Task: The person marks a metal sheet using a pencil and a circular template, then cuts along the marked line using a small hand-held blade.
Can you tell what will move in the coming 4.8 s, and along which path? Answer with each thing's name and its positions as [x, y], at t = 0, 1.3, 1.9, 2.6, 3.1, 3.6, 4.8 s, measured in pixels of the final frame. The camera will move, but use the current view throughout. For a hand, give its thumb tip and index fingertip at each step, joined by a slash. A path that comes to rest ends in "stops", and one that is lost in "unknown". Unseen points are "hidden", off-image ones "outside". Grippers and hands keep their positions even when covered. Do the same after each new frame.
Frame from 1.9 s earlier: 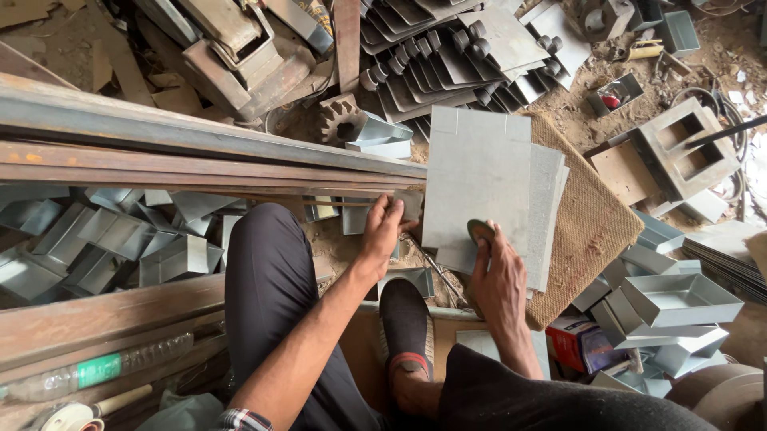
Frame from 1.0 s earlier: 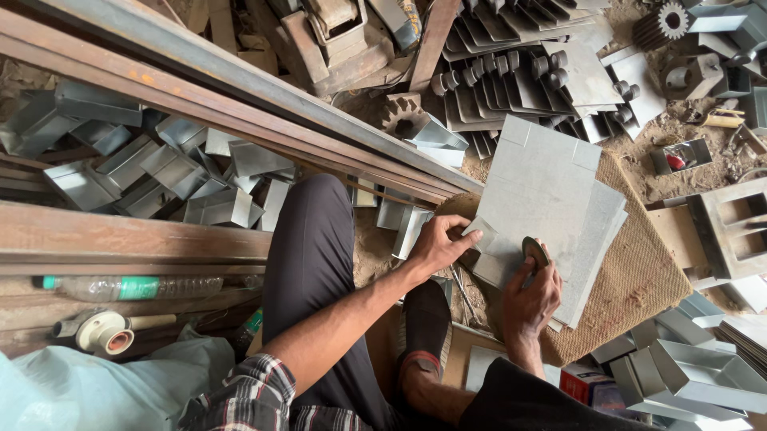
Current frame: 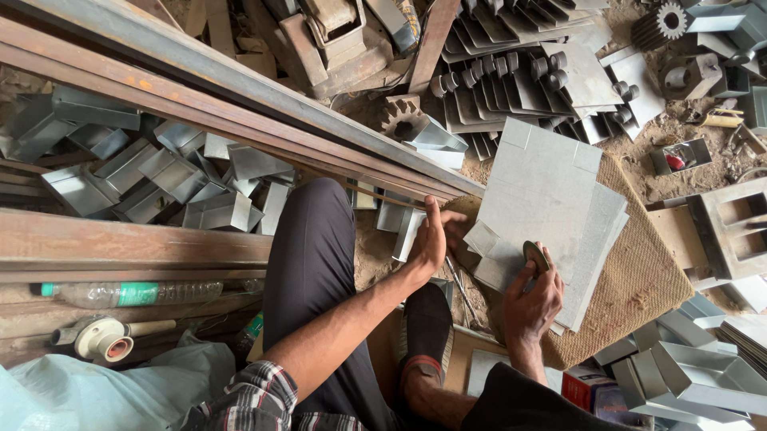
small square metal template: [455, 235] [478, 234] [475, 232] [482, 230] [486, 231] stops
left hand: [427, 204]/[465, 220] [469, 232]/[465, 232] [472, 236]/[465, 216] stops

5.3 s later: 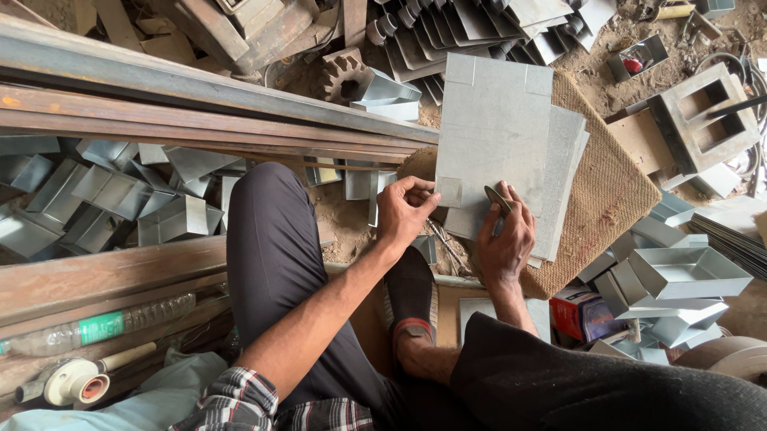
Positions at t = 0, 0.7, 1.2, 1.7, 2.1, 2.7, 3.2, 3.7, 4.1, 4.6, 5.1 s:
notched galvanized metal sheet: [495, 135] [496, 135] [493, 135] [494, 133] [496, 135] [500, 140] [513, 123] [516, 119] [518, 117] [518, 120] [526, 135]
green and orange cutting disc: [497, 200] [497, 199] [500, 199] [475, 212] [511, 215] [497, 215] [502, 164] [499, 159] [501, 172] [499, 176] [506, 198]
small square metal template: [449, 192] [448, 190] [446, 190] [449, 192] [449, 194] [453, 199] [463, 184] [463, 180] [465, 180] [463, 180] [467, 203]
left hand: [438, 196]/[433, 189] [441, 193]/[432, 187] [438, 193]/[432, 188] [438, 191]/[433, 190] [440, 186]/[433, 188] [457, 201]/[440, 203] [469, 189]/[453, 189] [469, 185]/[455, 183] [472, 184]/[454, 183] [471, 182]/[453, 181] [475, 204]/[457, 203]
right hand: [499, 206]/[503, 188] [497, 206]/[502, 187] [501, 204]/[498, 189] [478, 216]/[477, 208] [507, 218]/[505, 214] [489, 219]/[490, 230] [491, 169]/[506, 192] [490, 166]/[497, 188] [490, 175]/[497, 194] [491, 179]/[496, 191] [501, 204]/[503, 205]

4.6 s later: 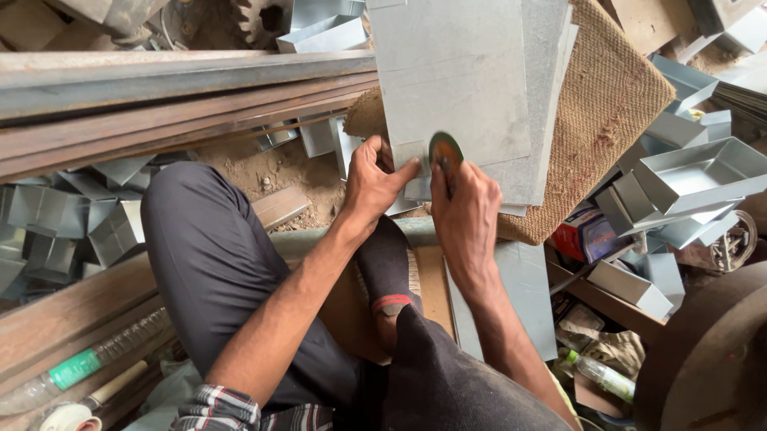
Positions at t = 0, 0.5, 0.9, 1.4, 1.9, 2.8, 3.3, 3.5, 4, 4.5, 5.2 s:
notched galvanized metal sheet: [453, 86] [464, 109] [445, 85] [446, 95] [444, 97] [458, 99] [457, 96] [453, 93] [458, 99] [462, 108] [450, 101]
green and orange cutting disc: [446, 157] [456, 185] [442, 171] [439, 170] [435, 156] [456, 176] [455, 193] [449, 170] [449, 182] [457, 197] [445, 185]
small square metal template: [410, 159] [419, 185] [406, 170] [406, 176] [404, 175] [416, 175] [417, 176] [412, 177] [415, 177] [419, 178] [410, 177]
left hand: [419, 161]/[398, 164] [428, 186]/[408, 187] [413, 175]/[393, 179] [415, 181]/[399, 181] [412, 181]/[395, 184] [423, 177]/[407, 179] [423, 179]/[404, 180] [422, 179]/[409, 177] [422, 180]/[404, 182] [426, 181]/[409, 182] [418, 181]/[404, 180]
right hand: [435, 163]/[446, 175] [449, 194]/[454, 193] [438, 183]/[445, 187] [435, 184]/[443, 193] [431, 170]/[440, 179] [444, 182]/[451, 190] [443, 198]/[452, 212] [438, 176]/[448, 191] [439, 190]/[447, 202] [445, 200]/[454, 204] [437, 194]/[448, 199]

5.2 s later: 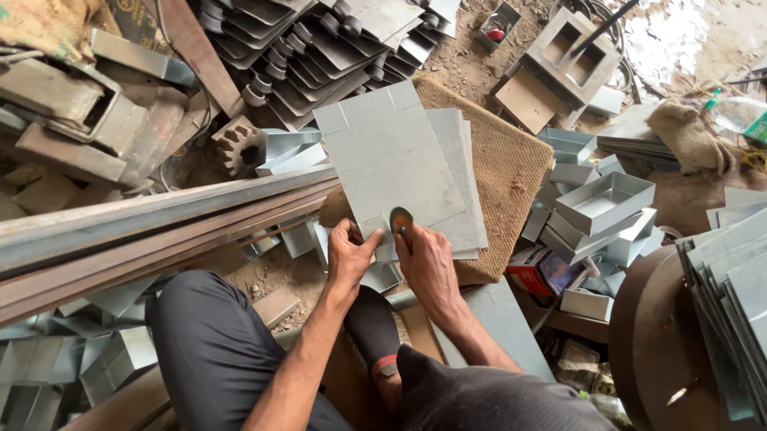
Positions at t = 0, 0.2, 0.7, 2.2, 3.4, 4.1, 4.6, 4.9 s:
green and orange cutting disc: [401, 225] [389, 199] [401, 208] [404, 226] [406, 232] [401, 227] [402, 228] [390, 207]
right hand: [397, 233]/[407, 235] [387, 211]/[395, 212] [397, 221]/[404, 222] [404, 239]/[412, 245] [404, 242]/[411, 248] [398, 239]/[406, 244] [399, 241]/[405, 240] [387, 217]/[396, 224]

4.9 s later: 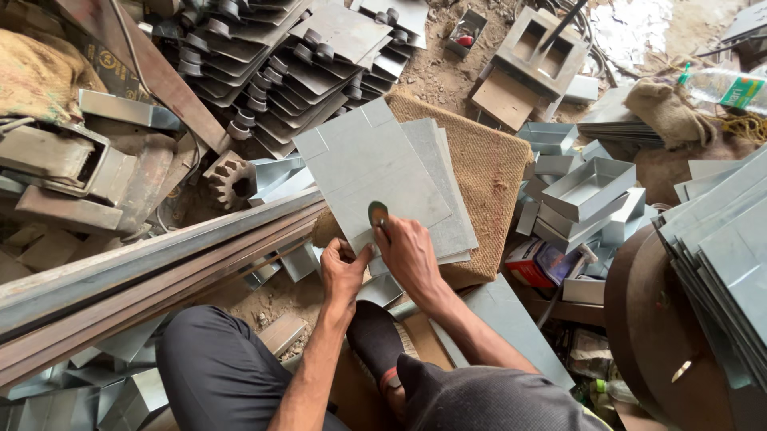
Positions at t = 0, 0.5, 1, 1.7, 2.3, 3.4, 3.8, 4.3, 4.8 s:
notched galvanized metal sheet: [373, 178] [377, 178] [373, 172] [381, 186] [415, 220] [418, 229] [419, 226] [410, 219] [411, 211]
green and orange cutting disc: [379, 217] [387, 229] [440, 266] [465, 295] [457, 295] [455, 302] [457, 281] [377, 229] [346, 211]
small square metal template: [364, 243] [367, 244] [341, 229] [338, 236] [354, 239] [356, 249] [358, 248] [347, 244] [345, 239]
left hand: [372, 244]/[362, 251] [375, 247]/[364, 252] [348, 232]/[340, 233] [337, 236]/[326, 228] [354, 240]/[349, 223] [334, 261]/[333, 252] [322, 242]/[328, 235] [354, 243]/[340, 228] [353, 240]/[351, 237]
right hand: [377, 226]/[387, 233] [386, 240]/[394, 243] [434, 276]/[435, 276] [446, 294]/[448, 292] [458, 300]/[458, 297] [442, 304]/[445, 301] [445, 285]/[444, 287] [378, 243]/[383, 236] [349, 223]/[361, 224]

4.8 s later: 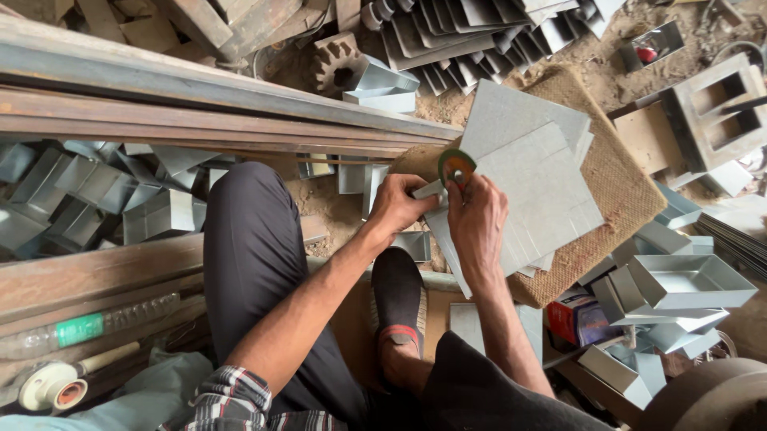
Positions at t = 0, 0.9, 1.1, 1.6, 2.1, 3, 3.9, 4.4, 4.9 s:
notched galvanized metal sheet: [513, 206] [509, 204] [511, 202] [509, 209] [520, 208] [522, 210] [521, 212] [528, 213] [520, 211]
green and orange cutting disc: [457, 170] [467, 189] [463, 179] [462, 187] [480, 195] [463, 181] [460, 187] [472, 197] [468, 198]
right hand: [452, 183]/[462, 190] [457, 195]/[468, 205] [456, 192]/[461, 186] [457, 199]/[461, 193] [478, 209]/[484, 207] [464, 200]/[470, 201] [466, 206]/[470, 207] [475, 217]/[480, 221] [467, 214]/[472, 218]

